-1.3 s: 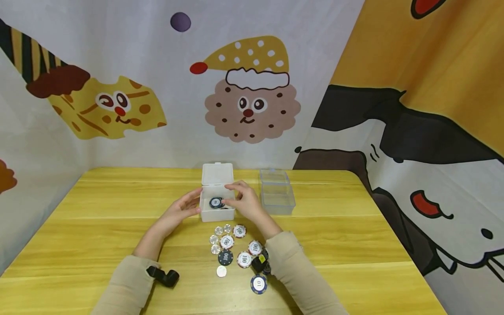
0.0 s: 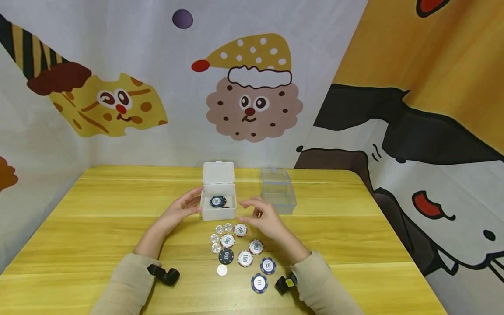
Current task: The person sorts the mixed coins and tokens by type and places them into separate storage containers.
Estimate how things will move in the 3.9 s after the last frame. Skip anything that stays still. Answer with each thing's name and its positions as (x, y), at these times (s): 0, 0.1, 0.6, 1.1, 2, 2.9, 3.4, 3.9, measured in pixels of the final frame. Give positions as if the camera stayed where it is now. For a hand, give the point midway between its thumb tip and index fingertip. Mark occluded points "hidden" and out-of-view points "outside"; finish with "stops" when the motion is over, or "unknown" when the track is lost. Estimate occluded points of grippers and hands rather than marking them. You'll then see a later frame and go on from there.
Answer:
right hand: (240, 213) (242, 215) (248, 226) (253, 237) (256, 247) stops

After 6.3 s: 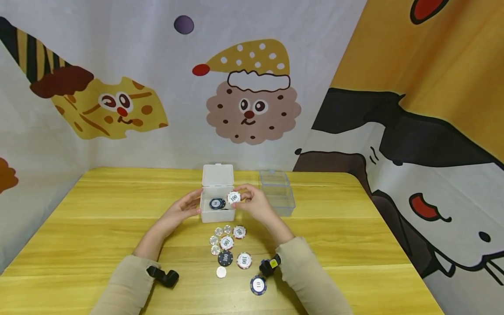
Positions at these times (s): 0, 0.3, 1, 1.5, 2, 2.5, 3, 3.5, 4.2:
white poker chip with red edge: (234, 198) (231, 195) (229, 193) (219, 204) stops
right hand: (233, 199) (231, 196) (228, 194) (228, 195) (230, 200) (236, 211) (241, 221) (242, 227) (238, 233)

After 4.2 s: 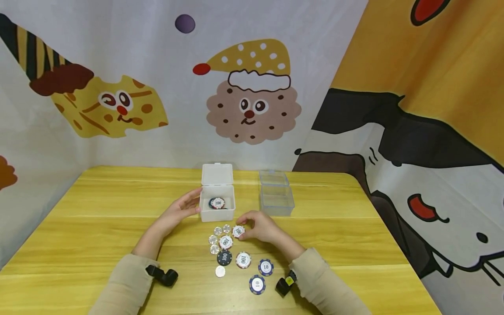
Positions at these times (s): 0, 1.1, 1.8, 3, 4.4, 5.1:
white poker chip with red edge: (239, 231) (239, 232) (240, 231) (237, 218) (228, 192) (227, 193)
right hand: (238, 233) (238, 235) (238, 236) (236, 221) (227, 193) (226, 193)

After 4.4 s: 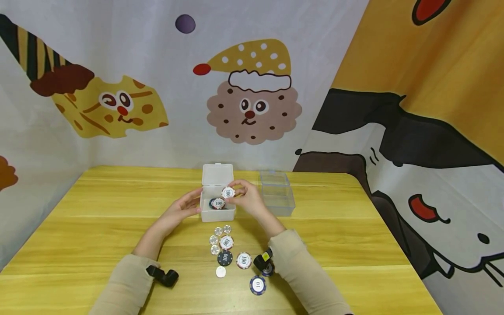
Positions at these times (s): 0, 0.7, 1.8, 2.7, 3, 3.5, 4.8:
white poker chip with red edge: (228, 192) (227, 193) (226, 207) stops
right hand: (227, 194) (226, 194) (232, 203) (237, 226) (238, 232) (239, 245) (243, 264)

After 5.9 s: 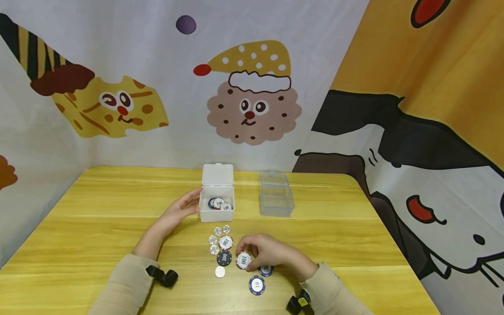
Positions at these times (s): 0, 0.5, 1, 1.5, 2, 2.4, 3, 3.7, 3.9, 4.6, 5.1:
white poker chip with red edge: (244, 260) (244, 258) (244, 250) (241, 239) (239, 223) (236, 210) (230, 198) (226, 193) (226, 194) (221, 202) (221, 202)
right hand: (243, 265) (243, 263) (244, 255) (240, 243) (238, 226) (235, 212) (228, 199) (225, 194) (224, 195) (226, 196) (230, 201)

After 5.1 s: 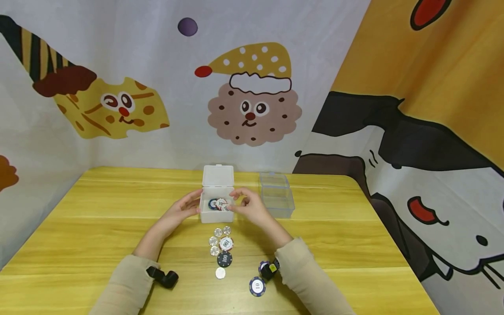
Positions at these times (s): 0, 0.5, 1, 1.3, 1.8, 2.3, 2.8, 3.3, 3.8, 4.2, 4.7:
right hand: (231, 202) (230, 214) (231, 228) (230, 234) (229, 243) (227, 246) (227, 248) (228, 248) (228, 248) (229, 247) (230, 243)

